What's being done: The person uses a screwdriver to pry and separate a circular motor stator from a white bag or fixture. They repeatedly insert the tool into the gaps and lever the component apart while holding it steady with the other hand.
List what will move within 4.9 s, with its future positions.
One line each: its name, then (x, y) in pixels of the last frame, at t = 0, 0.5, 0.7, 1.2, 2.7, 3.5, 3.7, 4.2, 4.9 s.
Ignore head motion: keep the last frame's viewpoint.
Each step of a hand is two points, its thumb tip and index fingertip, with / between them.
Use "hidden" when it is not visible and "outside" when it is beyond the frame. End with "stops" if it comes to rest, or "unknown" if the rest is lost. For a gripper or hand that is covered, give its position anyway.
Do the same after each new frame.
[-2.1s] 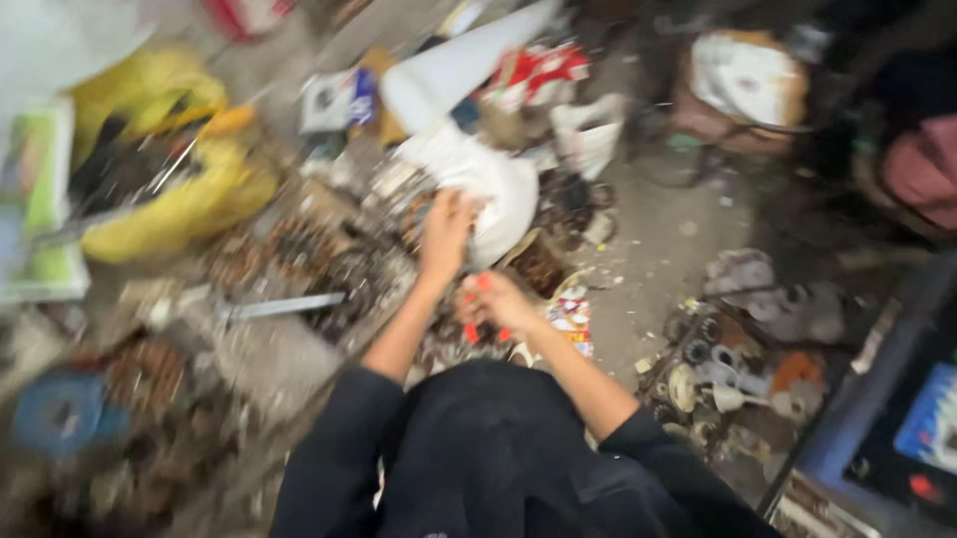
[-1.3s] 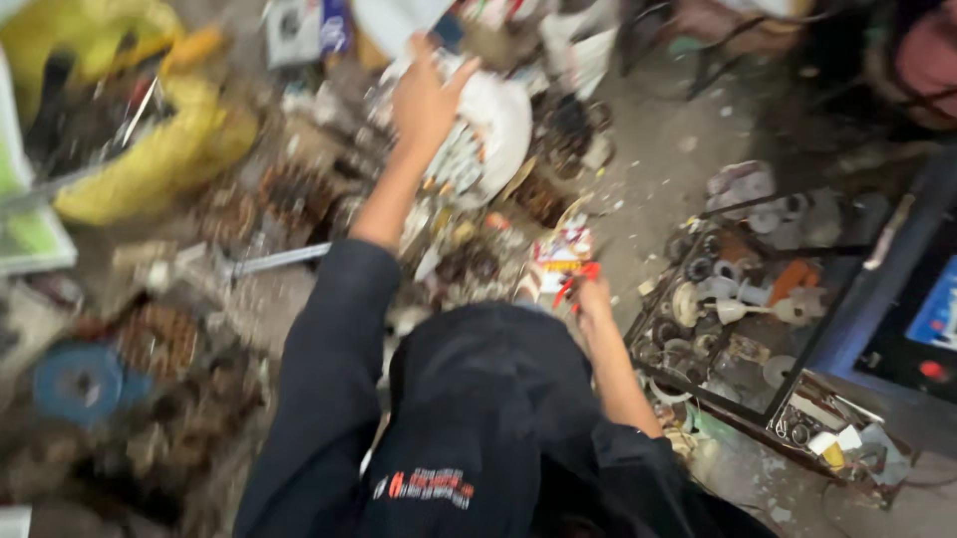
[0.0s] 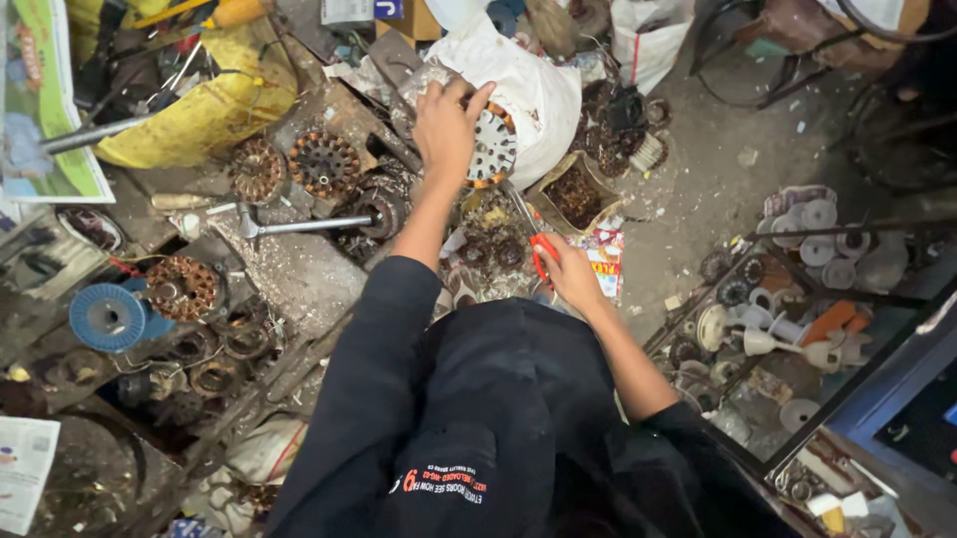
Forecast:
red-handled pliers: (535, 236) (526, 224) (517, 214) (511, 211) (510, 203) (506, 186) (512, 176) (514, 180) (556, 192)
round silver stator with copper coils: (481, 145) (482, 142) (482, 139) (482, 135) (477, 131) (468, 124) (467, 123) (472, 117) (469, 115)
left hand: (493, 90)/(468, 92) (488, 86)/(466, 92) (486, 87)/(464, 93) (477, 83)/(456, 91) (462, 75)/(443, 94) (449, 69)/(430, 82) (447, 65)/(431, 79) (456, 58)/(436, 69) (451, 44)/(435, 58)
right hand: (537, 248)/(535, 246) (534, 236)/(530, 210) (525, 228)/(524, 207) (508, 215)/(509, 218) (500, 202)/(499, 213) (499, 184)/(501, 177) (511, 172)/(509, 162) (506, 189)/(503, 189) (544, 188)/(548, 182)

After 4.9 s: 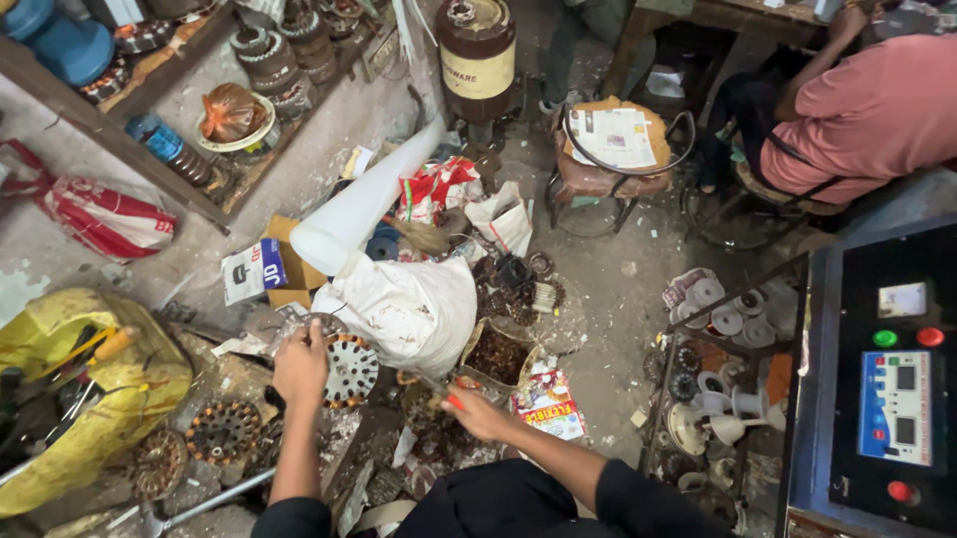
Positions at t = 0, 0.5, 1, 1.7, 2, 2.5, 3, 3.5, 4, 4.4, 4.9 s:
red-handled pliers: (449, 398) (487, 399) (417, 416) (432, 431) (425, 438) (413, 438) (400, 432) (389, 433) (397, 455) (397, 449) (404, 422)
round silver stator with copper coils: (342, 369) (344, 368) (345, 369) (344, 378) (346, 375) (359, 376) (360, 372) (352, 377) (356, 378) (349, 390) (349, 382)
bunch of copper wire coils: hidden (268, 334) (370, 369) (297, 362) (305, 326) hidden hidden hidden hidden hidden hidden
left hand: (315, 321)/(310, 331) (285, 318)/(287, 328) (403, 368)/(375, 355) (312, 345)/(314, 354) (327, 314)/(313, 320) (376, 332)/(352, 334) (368, 330)/(346, 344) (357, 331)/(340, 334) (357, 334)/(332, 345) (330, 349)/(318, 363) (324, 343)/(318, 356)
right hand: (434, 399)/(440, 391) (470, 398)/(476, 409) (402, 418)/(413, 433) (430, 439)/(421, 432) (425, 448)/(430, 447) (410, 446)/(417, 437) (391, 438)/(399, 434) (379, 436)/(384, 431) (388, 447)/(386, 463) (388, 446)/(383, 462) (396, 423)/(393, 405)

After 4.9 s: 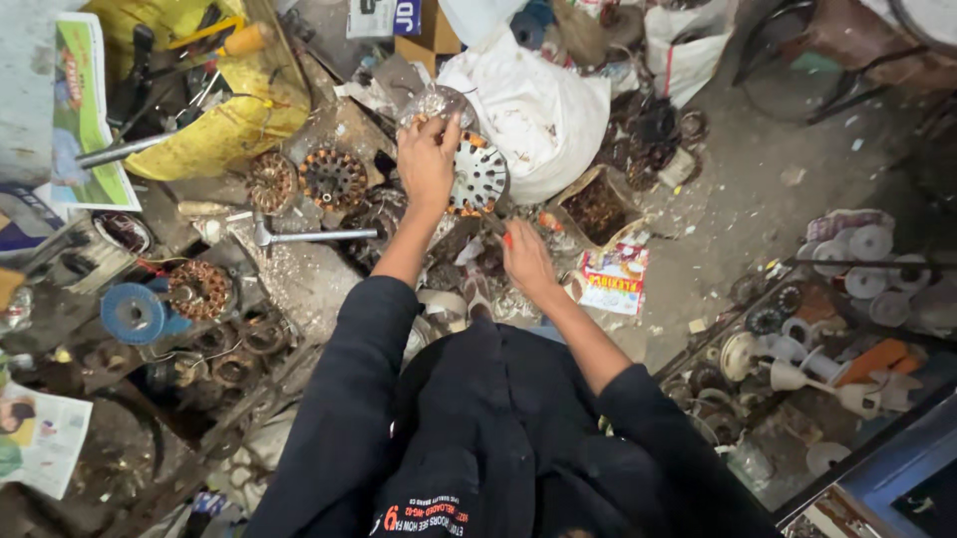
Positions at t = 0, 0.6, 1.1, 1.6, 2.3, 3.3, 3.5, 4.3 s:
red-handled pliers: (505, 236) (517, 227) (548, 237) (559, 250) (509, 240) (502, 255) (499, 250) (492, 257)
bunch of copper wire coils: hidden hidden hidden (370, 102) (459, 186) (453, 89) hidden hidden
left hand: (459, 117)/(447, 129) (459, 108)/(442, 112) (477, 100)/(457, 98) (388, 77)/(382, 65) (436, 163)/(458, 158) (483, 83)/(462, 87) (516, 110)/(486, 113) (497, 123)/(467, 128)
right hand: (498, 233)/(501, 214) (514, 226)/(514, 217) (531, 230)/(535, 219) (540, 242)/(539, 242) (495, 241)/(498, 252) (500, 262)/(508, 262) (495, 254)/(503, 253) (486, 250)/(480, 264)

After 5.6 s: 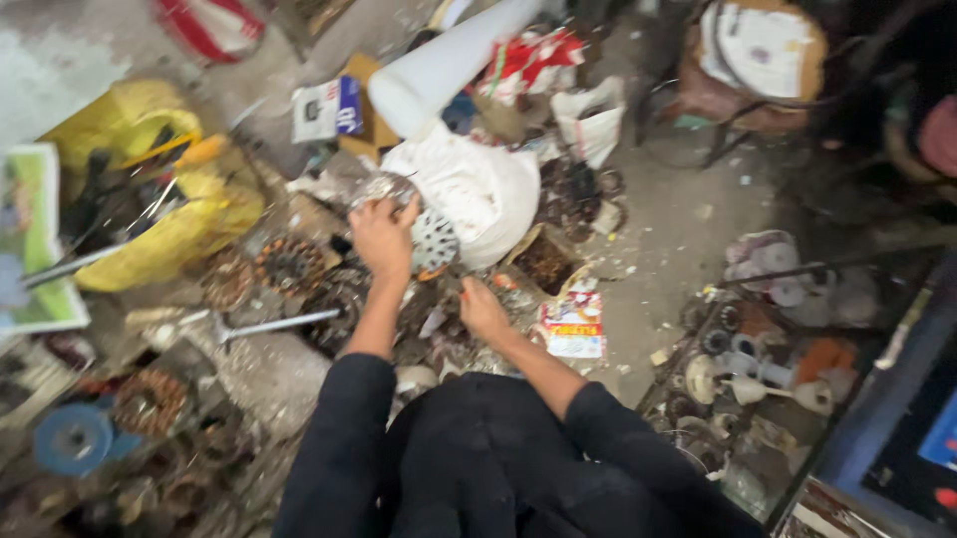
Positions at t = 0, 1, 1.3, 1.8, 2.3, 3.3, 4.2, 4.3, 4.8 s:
red-handled pliers: (464, 290) (468, 264) (478, 282) (489, 283) (437, 302) (473, 328) (458, 319) (457, 315) (449, 312)
bunch of copper wire coils: hidden hidden hidden (414, 215) (405, 233) hidden hidden hidden hidden
left hand: (412, 199)/(393, 206) (429, 192)/(403, 196) (424, 176)/(387, 153) (392, 182)/(412, 197) (399, 207)/(403, 223) (456, 206)/(430, 195) (440, 206)/(418, 206) stops
right hand: (455, 287)/(455, 277) (462, 272)/(463, 264) (459, 278)/(464, 280) (475, 281)/(479, 302) (428, 314)/(430, 305) (468, 330)/(468, 333) (449, 317)/(456, 316) (451, 314)/(459, 315) (447, 309)/(457, 305)

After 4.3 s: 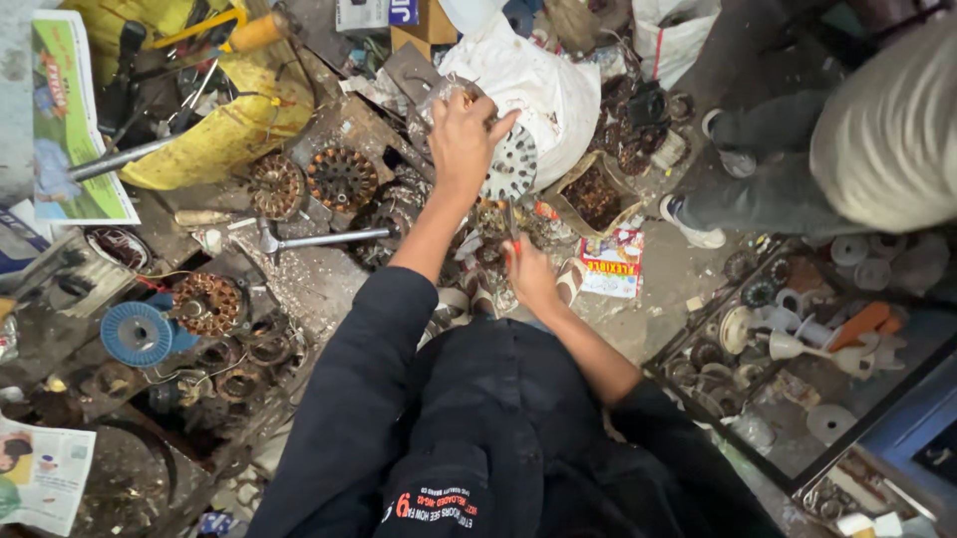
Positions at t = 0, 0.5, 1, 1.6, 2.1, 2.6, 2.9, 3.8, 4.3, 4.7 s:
red-handled pliers: (513, 242) (505, 238) (508, 239) (507, 234) (519, 240) (526, 235) (523, 236) (530, 225) (531, 223) (534, 216)
round silver stator with copper coils: (502, 161) (502, 164) (499, 157) (499, 157) (502, 160) (495, 161) (483, 163) (496, 158) stops
left hand: (513, 115)/(488, 114) (511, 121)/(483, 121) (505, 109)/(477, 114) (505, 115)/(480, 116) (507, 116)/(480, 124) (494, 105)/(470, 110) (464, 117)/(442, 129) (491, 112)/(468, 119) (497, 101)/(474, 107) (497, 102)/(473, 103)
right hand: (506, 241)/(514, 243) (504, 235)/(513, 232) (501, 243)/(496, 258) (499, 236)/(509, 232) (511, 237)/(513, 219) (525, 237)/(513, 251) (530, 247)/(510, 244) (524, 226)/(525, 221) (529, 230)/(517, 225) (528, 217)/(526, 210)

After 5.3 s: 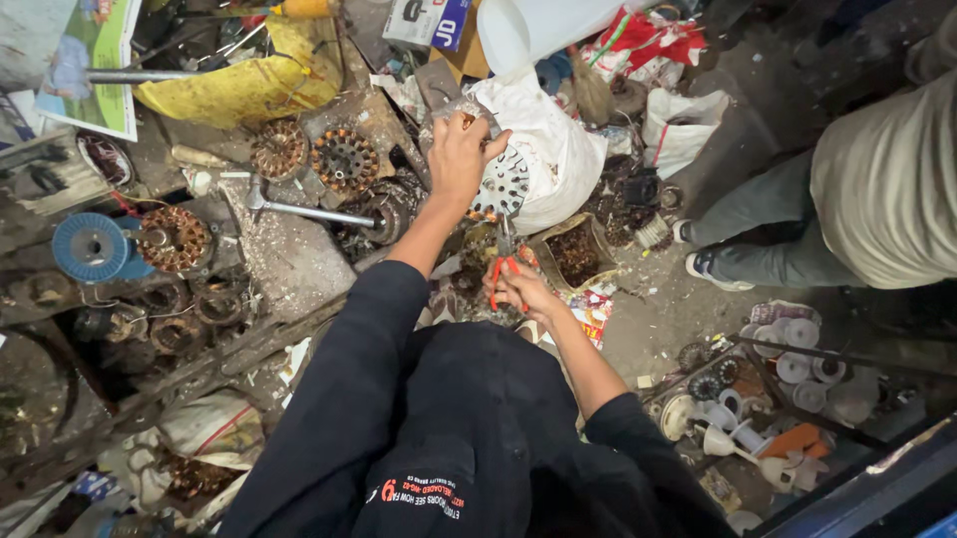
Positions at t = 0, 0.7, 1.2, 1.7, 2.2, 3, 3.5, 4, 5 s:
red-handled pliers: (504, 259) (505, 253) (516, 246) (505, 260) (510, 262) (545, 251) (434, 237) (383, 276) (361, 248)
bunch of copper wire coils: (467, 121) (466, 114) (473, 117) hidden hidden hidden (362, 208) (291, 346) (289, 380)
left hand: (506, 137)/(483, 135) (506, 127)/(483, 126) (514, 128)/(490, 130) (501, 142)/(482, 140) (500, 136)/(482, 127) (485, 95)/(465, 74) (313, 209)/(351, 179) (263, 349)/(265, 341) (258, 401)/(266, 371)
right hand: (502, 259)/(488, 268) (496, 256)/(494, 269) (509, 247)/(510, 237) (496, 256)/(495, 263) (500, 262)/(503, 261) (532, 258)/(531, 267) (433, 249)/(438, 243) (397, 273)/(389, 265) (372, 259)/(378, 259)

